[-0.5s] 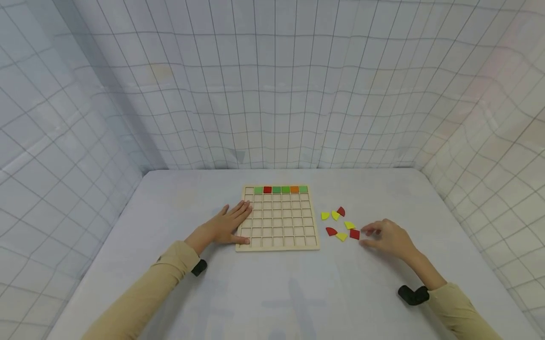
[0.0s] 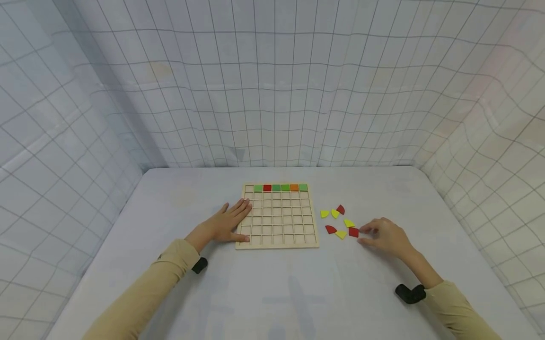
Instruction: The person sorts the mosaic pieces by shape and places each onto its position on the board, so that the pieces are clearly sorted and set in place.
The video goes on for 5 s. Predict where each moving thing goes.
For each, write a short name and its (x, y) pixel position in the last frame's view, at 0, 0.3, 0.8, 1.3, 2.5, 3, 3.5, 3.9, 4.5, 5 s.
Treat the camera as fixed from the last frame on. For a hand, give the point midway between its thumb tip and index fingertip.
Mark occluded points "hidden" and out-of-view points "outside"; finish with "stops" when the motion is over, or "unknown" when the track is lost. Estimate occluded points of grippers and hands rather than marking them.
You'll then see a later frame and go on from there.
red square tile: (353, 232) (353, 232) (353, 232) (353, 232) (330, 215) (315, 206) (296, 199) (284, 192) (272, 188) (262, 185)
right hand: (350, 237) (350, 236) (348, 234) (349, 234) (326, 217) (310, 208) (292, 200) (279, 194) (266, 189) (257, 187)

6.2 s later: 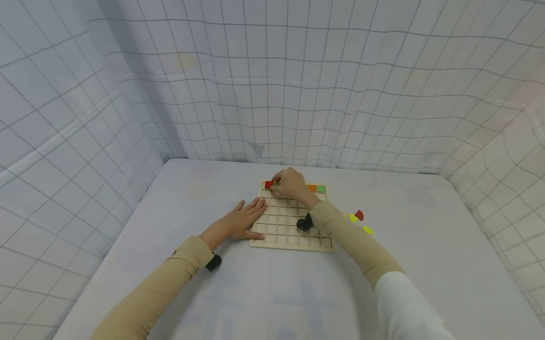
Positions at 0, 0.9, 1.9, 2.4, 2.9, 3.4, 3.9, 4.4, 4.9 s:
right hand: (263, 184) (260, 184) (260, 184) (269, 183) (286, 178) (303, 178) (316, 185) (330, 192) (342, 200)

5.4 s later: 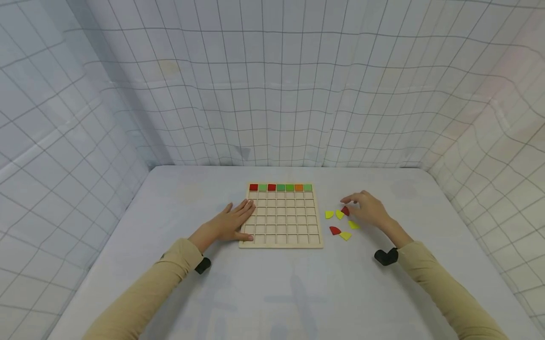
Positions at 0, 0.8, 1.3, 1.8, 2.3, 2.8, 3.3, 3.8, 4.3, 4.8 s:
red quarter-circle tile: (346, 211) (348, 213) (349, 215) (351, 215) (352, 215) (351, 213) (343, 206) (332, 199) (322, 196) (314, 195)
right hand: (337, 206) (339, 213) (343, 215) (347, 217) (346, 218) (346, 215) (337, 208) (327, 201) (316, 198) (308, 196)

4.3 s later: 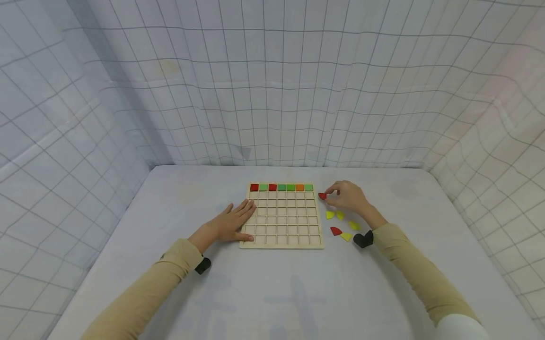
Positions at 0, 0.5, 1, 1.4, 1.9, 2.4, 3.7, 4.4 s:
red quarter-circle tile: (323, 196) (315, 195) (311, 194) stops
right hand: (317, 198) (309, 196) (305, 195) (305, 195) (303, 195) (303, 194) (313, 195) (327, 199)

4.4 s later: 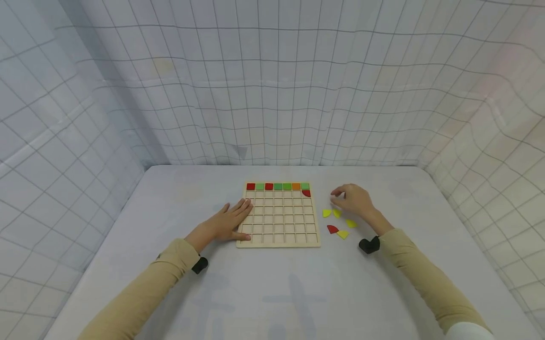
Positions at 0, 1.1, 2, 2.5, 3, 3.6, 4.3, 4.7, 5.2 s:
yellow quarter-circle tile: (336, 213) (336, 213) (337, 212) (337, 212) (336, 210) (329, 205) (312, 197) (304, 193) (298, 193)
right hand: (323, 198) (331, 210) (330, 215) (330, 214) (329, 213) (322, 206) (306, 198) (298, 196) (292, 194)

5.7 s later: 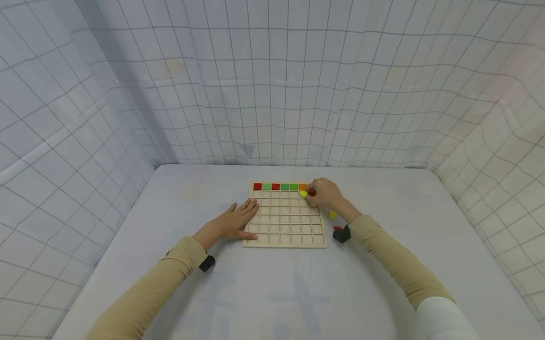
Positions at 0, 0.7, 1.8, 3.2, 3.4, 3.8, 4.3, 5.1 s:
right hand: (297, 194) (296, 193) (303, 194) (327, 208) (328, 210) (327, 212) (326, 214) (324, 217)

